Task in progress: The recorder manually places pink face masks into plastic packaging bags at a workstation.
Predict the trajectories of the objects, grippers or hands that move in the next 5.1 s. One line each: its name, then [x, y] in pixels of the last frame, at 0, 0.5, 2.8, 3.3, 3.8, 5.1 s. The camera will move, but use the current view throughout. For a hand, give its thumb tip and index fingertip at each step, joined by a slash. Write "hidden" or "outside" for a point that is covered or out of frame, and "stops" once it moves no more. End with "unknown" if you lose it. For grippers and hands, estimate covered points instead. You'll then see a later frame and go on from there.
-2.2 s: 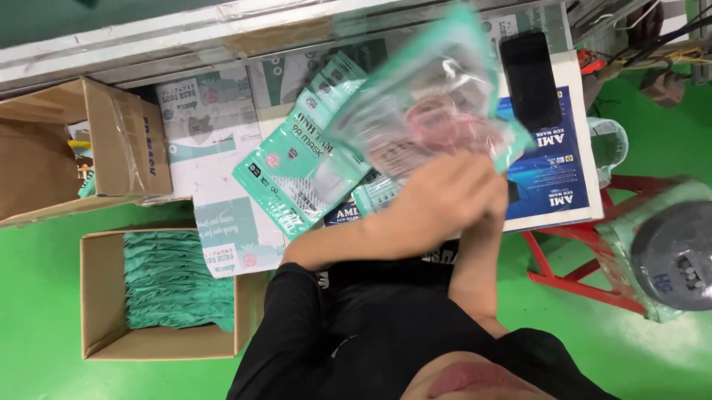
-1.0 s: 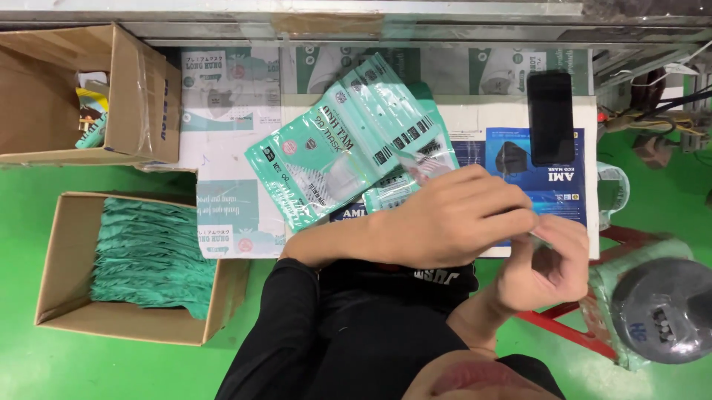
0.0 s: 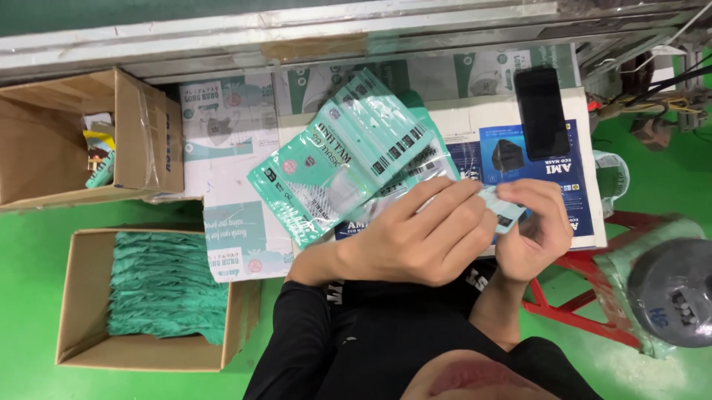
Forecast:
teal bag filled with pink masks: [484, 206] [477, 209] outside outside hidden hidden
stack of pink face masks: hidden hidden hidden hidden outside [416, 195]
left hand: [470, 223]/[476, 212] [455, 207]/[462, 193] [470, 326]/[486, 319] [471, 319]/[488, 312] [488, 261]/[489, 254] [412, 225]/[392, 173]
right hand: [504, 200]/[511, 188] [521, 204]/[527, 196] unknown

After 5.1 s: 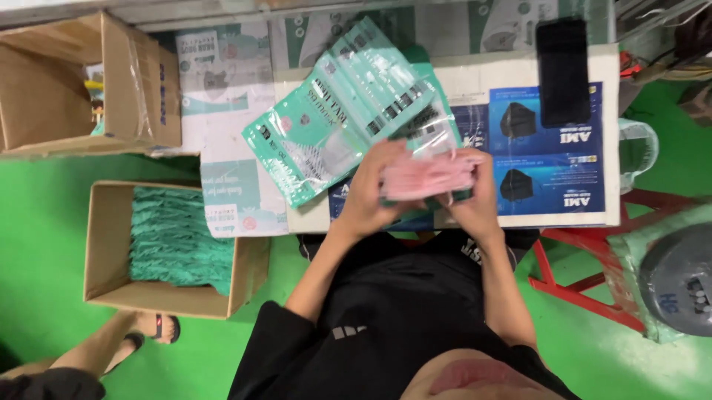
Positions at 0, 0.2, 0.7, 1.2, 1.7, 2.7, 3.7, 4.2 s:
stack of pink face masks: [428, 177] [424, 189] [455, 168] [523, 200] [456, 275] [444, 189] [376, 244] [427, 192]
teal plastic mask bag: [425, 136] [425, 136] [425, 136] [425, 136] [424, 153] [391, 176] [334, 227] [420, 171]
left hand: [422, 209]/[402, 153] [413, 203]/[403, 164] [436, 217]/[429, 191] [395, 203]/[415, 178] [400, 192]/[417, 175] [429, 215]/[435, 196] [367, 250]/[368, 237] [450, 251]/[464, 234]
right hand: [423, 196]/[448, 153] [421, 206]/[435, 168] [454, 193]/[451, 166] [511, 223]/[545, 205] [479, 270]/[476, 243] [453, 206]/[456, 178] [384, 251]/[396, 219] [447, 228]/[459, 211]

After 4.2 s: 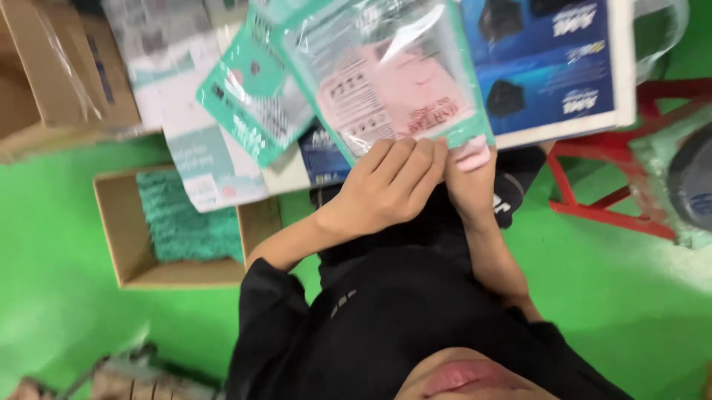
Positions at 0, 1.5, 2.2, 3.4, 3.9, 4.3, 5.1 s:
stack of pink face masks: [398, 102] [425, 149] [350, 99] hidden hidden hidden hidden
teal plastic mask bag: [384, 76] [321, 92] [321, 107] [315, 54] [288, 40] [260, 23] outside
left hand: [427, 162]/[437, 137] [463, 109]/[462, 76] [451, 146]/[489, 114] [442, 97]/[456, 60] [397, 96]/[409, 59] [384, 72]/[373, 29] [351, 48]/[291, 3]
right hand: [436, 145]/[447, 123] [473, 139]/[478, 97] [476, 139]/[486, 110] [517, 87]/[523, 72] [511, 95]/[510, 70] [521, 79]/[525, 60] unknown

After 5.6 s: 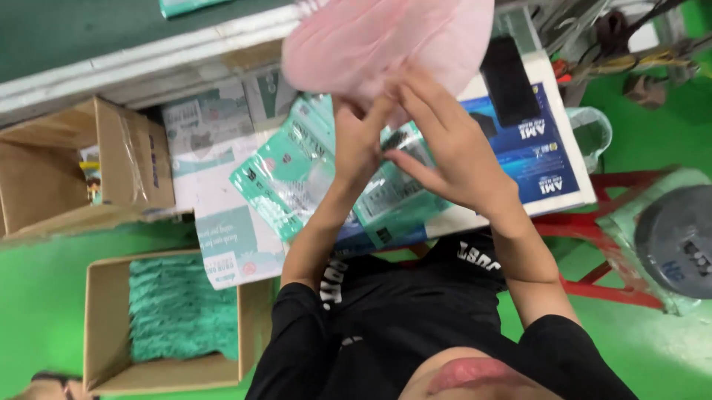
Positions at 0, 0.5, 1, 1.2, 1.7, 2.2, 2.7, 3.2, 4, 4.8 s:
stack of pink face masks: [387, 44] [373, 164] [387, 181] [397, 196] [384, 185] [520, 182] [504, 192] [420, 246] [441, 188] [391, 193]
teal plastic mask bag: [398, 189] [398, 189] [398, 189] [398, 189] [398, 189] [398, 189] [456, 152] [566, 144] [501, 135] [451, 135]
left hand: [396, 102]/[365, 60] [392, 195]/[371, 168] [402, 213]/[384, 162] [412, 215]/[384, 162] [402, 222]/[399, 211] [386, 220]/[397, 194] [390, 196]/[398, 176] [389, 193]/[401, 173] [410, 209]/[411, 186] [403, 222]/[411, 202]
right hand: [400, 146]/[400, 76] [413, 181]/[434, 140] [404, 204]/[420, 151] [397, 211]/[414, 163] [415, 214]/[423, 174] [510, 201]/[537, 179] [504, 212]/[518, 192] [447, 238]/[427, 216] [437, 207]/[441, 179] [400, 213]/[407, 190]

